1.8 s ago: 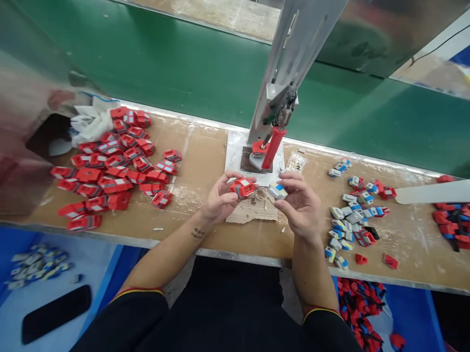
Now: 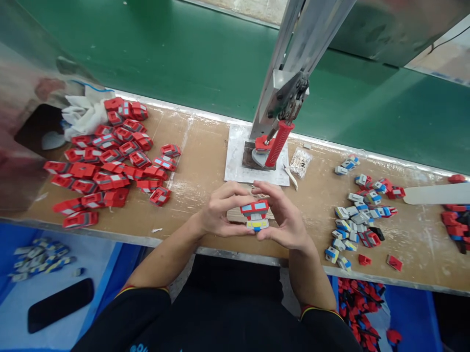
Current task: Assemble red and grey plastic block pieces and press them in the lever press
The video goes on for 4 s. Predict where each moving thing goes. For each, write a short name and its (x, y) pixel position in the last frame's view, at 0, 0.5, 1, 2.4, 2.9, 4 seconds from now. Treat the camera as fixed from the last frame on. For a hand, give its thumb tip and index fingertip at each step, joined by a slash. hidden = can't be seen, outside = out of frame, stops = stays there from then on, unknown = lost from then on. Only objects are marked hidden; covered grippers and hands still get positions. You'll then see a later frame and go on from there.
red plastic block shell: (255, 207) (260, 204) (252, 197) (257, 154) (266, 140) (263, 144)
grey block with blue and yellow markings: (257, 224) (260, 221) (253, 211) (252, 163) (259, 150) hidden
red and grey block assembly: (262, 144) (262, 144) (262, 144) (287, 144) (328, 143) (441, 168)
red press lever handle: (278, 145) (278, 145) (278, 145) (278, 145) (278, 145) (382, 28)
left hand: (258, 234)/(262, 202) (257, 234)/(255, 195) (255, 218)/(249, 189) (252, 173)/(255, 152) (262, 160)/(261, 135) (265, 153)/(261, 138)
right hand: (255, 240)/(257, 191) (257, 240)/(257, 196) (272, 223)/(260, 185) (277, 148)/(281, 138) (328, 142)/(323, 135) (315, 54)/outside

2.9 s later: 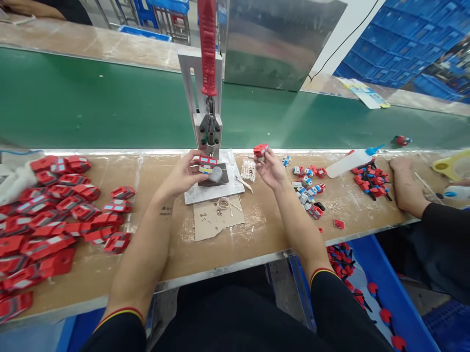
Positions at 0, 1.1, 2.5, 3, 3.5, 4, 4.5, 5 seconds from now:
red and grey block assembly: (261, 151) (291, 146) stops
red plastic block shell: (78, 164) (78, 164) (78, 164) (78, 164) (70, 157) (89, 153) (90, 153) (195, 201)
red press lever handle: (208, 47) (223, 89) (214, 157) (212, 163) stops
right hand: (260, 150)/(257, 146) (192, 113)/(190, 69) (192, 179)/(197, 185) (245, 180)/(244, 182) (241, 185)/(240, 189) (236, 191)/(235, 194) (236, 190)/(234, 195) (230, 212)/(225, 210)

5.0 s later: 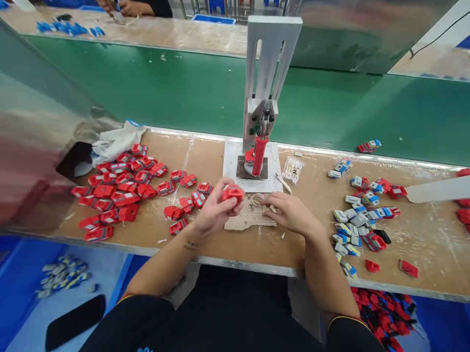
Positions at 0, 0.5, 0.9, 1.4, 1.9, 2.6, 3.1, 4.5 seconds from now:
red plastic block shell: (234, 194) (233, 189) (243, 203) (243, 205) (242, 205) (239, 198) stops
wooden cotton swab: (264, 204) (260, 203) (260, 199) (252, 202) (254, 202) (261, 200) (256, 201) (263, 202)
left hand: (233, 197)/(227, 190) (244, 200)/(234, 184) (254, 213)/(249, 199) (255, 215)/(250, 202) (254, 213)/(249, 202) (249, 204)/(245, 194) (251, 206)/(248, 197) (248, 203)/(245, 195)
right hand: (263, 211)/(258, 207) (259, 200)/(259, 204) (267, 198)/(274, 201) (258, 200)/(265, 203) (260, 200)/(265, 205) stops

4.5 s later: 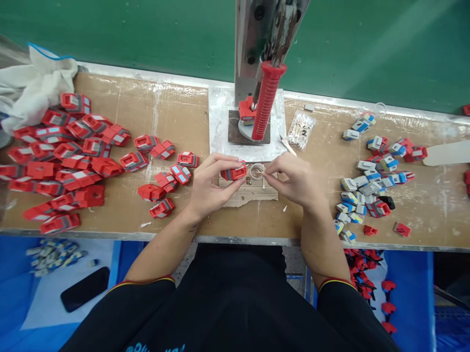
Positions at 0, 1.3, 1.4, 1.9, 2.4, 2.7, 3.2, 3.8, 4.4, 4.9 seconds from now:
red plastic block shell: (247, 109) (247, 109) (247, 109) (247, 109) (247, 109) (247, 109) (247, 109) (247, 109) (247, 109) (255, 104)
grey block with blue and yellow markings: hidden hidden hidden hidden hidden hidden hidden hidden (252, 123) (272, 110)
red plastic block shell: (234, 173) (234, 166) (237, 165) (234, 165) (238, 162) (241, 169) (242, 183) (233, 142) (234, 133) (234, 134)
grey block with blue and yellow markings: hidden (332, 161) (310, 160) (260, 170) (247, 175) (244, 186) (246, 200) (231, 157) hidden hidden
left hand: (245, 177)/(241, 167) (244, 177)/(236, 158) (245, 178)/(239, 158) (243, 177)/(238, 156) (249, 192)/(242, 158) (247, 199)/(245, 173) (245, 213)/(239, 176) (233, 169)/(234, 137) (236, 154)/(238, 137) (237, 153)/(240, 134)
right hand: (264, 173)/(266, 180) (328, 169)/(327, 151) (309, 169)/(310, 147) (260, 177)/(261, 161) (242, 182)/(250, 168) (240, 195)/(250, 162) (242, 217)/(239, 173) (284, 159)/(264, 147) unknown

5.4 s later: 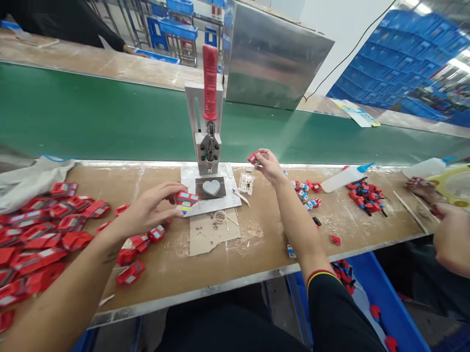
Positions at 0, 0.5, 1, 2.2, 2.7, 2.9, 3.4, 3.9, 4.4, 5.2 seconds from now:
red plastic block shell: (254, 157) (251, 166) stops
red plastic block shell: (187, 198) (184, 187) (208, 176) (211, 178) (210, 178) (211, 179) (211, 178) (211, 179) (206, 179) (206, 178)
grey block with blue and yellow markings: (186, 207) (186, 195) hidden hidden hidden hidden hidden hidden hidden hidden
red press lever handle: (210, 83) (210, 83) (211, 84) (219, 183) (221, 183) (218, 184) (217, 184) (214, 184) (214, 179) (213, 177)
left hand: (184, 210)/(189, 193) (189, 198)/(185, 184) (210, 183)/(208, 174) (213, 183)/(213, 174) (213, 184)/(214, 174) (212, 184)/(215, 174) (211, 184)/(215, 174) (211, 185)/(214, 175) (206, 188)/(208, 174) (173, 225)/(172, 217)
right hand: (252, 154)/(255, 152) (254, 147)/(255, 138) (199, 101)/(203, 56) (210, 181)/(222, 175) (210, 188)/(230, 182) (208, 189)/(230, 182) (208, 189)/(230, 182) (202, 193)/(221, 188) (213, 188)/(225, 187) (224, 217)/(225, 221)

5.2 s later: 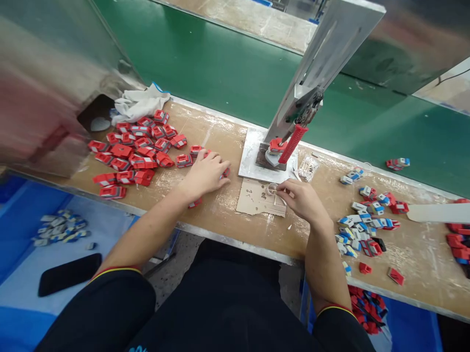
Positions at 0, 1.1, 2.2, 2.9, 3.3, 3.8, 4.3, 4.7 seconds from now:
left hand: (227, 178)/(227, 171) (264, 192)/(260, 176) (268, 198)/(264, 184) (266, 195)/(261, 181) (265, 196)/(263, 183) (265, 195)/(263, 183) (265, 194)/(262, 183) (262, 190)/(258, 179)
right hand: (276, 191)/(274, 195) (281, 187)/(283, 191) (283, 186)/(288, 191) (277, 189)/(278, 194) (283, 188)/(287, 193) (279, 189)/(285, 194) (289, 188)/(293, 193) (327, 187)/(324, 186)

